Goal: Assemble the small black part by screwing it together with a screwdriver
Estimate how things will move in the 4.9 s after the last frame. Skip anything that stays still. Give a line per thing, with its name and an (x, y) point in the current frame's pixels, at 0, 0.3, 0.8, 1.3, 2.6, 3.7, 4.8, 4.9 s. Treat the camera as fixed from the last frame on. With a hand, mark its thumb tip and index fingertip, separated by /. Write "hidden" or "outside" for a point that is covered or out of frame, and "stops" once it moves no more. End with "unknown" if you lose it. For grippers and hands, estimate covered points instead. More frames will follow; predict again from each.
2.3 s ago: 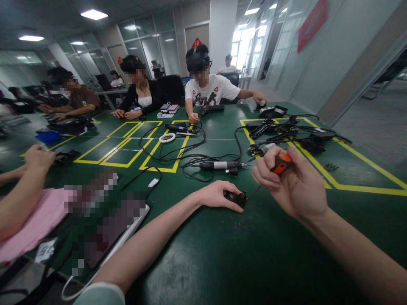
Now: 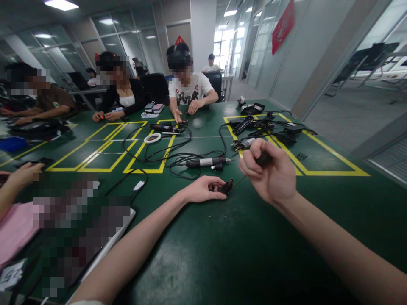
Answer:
orange and black screwdriver: (257, 164) (262, 159) (265, 158) (256, 167) (239, 166) (246, 169) (260, 174) (264, 176)
left hand: (229, 200)/(229, 191) (228, 197)/(231, 188) (229, 197)/(232, 185) (229, 200)/(224, 189) (227, 202)/(222, 191) (228, 210)/(224, 194) (228, 205)/(219, 190) (230, 205)/(219, 191)
right hand: (259, 138)/(260, 159) (269, 131)/(263, 155) (272, 132)/(266, 155) (260, 143)/(258, 165) (249, 146)/(232, 154) (250, 142)/(245, 164) (277, 154)/(270, 167) (281, 159)/(274, 169)

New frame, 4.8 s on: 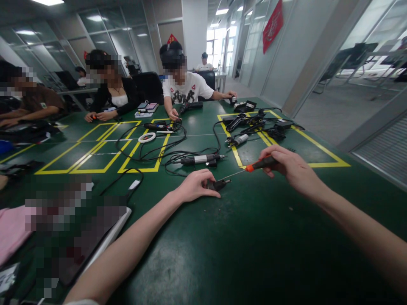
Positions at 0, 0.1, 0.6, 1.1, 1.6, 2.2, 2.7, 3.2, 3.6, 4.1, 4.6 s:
orange and black screwdriver: (251, 168) (255, 170) (254, 183) (253, 190) stops
right hand: (266, 148)/(260, 161) (270, 153)/(264, 163) (262, 176)/(256, 181) (256, 184)/(249, 194) (256, 184)/(251, 191) (257, 181)/(253, 191) (256, 180)/(253, 190) (257, 181)/(254, 190) (258, 183)/(254, 189) (254, 184)/(252, 194) (257, 181)/(253, 192)

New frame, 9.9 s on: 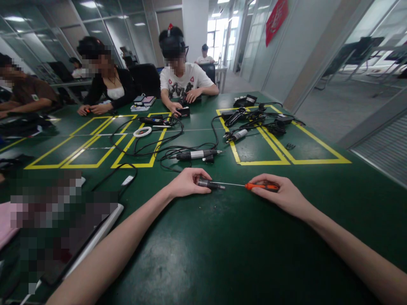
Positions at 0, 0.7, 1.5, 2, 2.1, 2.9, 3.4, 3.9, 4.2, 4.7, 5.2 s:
right hand: (248, 189)/(247, 187) (251, 183)/(250, 185) (251, 183)/(248, 184) (253, 178)/(249, 188) (252, 181)/(249, 184) (255, 177)/(247, 186) (254, 178)/(247, 187) (253, 180)/(246, 186) (251, 185)/(249, 184) (249, 188)/(248, 182) (248, 190)/(248, 184)

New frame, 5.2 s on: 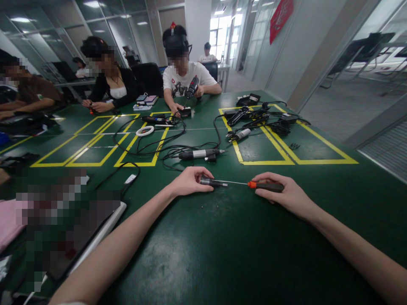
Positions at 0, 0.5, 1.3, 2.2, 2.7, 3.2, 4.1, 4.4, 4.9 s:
right hand: (251, 190)/(251, 184) (254, 187)/(251, 182) (259, 178)/(250, 186) (252, 190)/(250, 186) (253, 189)/(249, 188) (250, 193)/(244, 192) (250, 197)/(244, 191) (255, 185)/(252, 183) (256, 181)/(251, 185)

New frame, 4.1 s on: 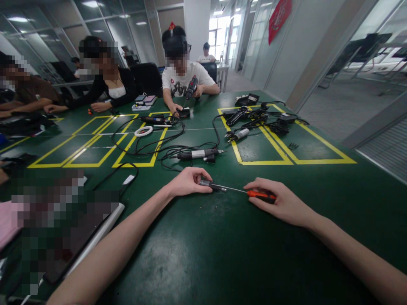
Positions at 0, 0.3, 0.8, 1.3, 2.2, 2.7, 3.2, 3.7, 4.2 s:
right hand: (249, 197)/(243, 192) (254, 186)/(250, 184) (255, 181)/(250, 185) (255, 183)/(251, 183) (254, 182)/(251, 183) (255, 183)/(252, 182) (254, 186)/(253, 184) stops

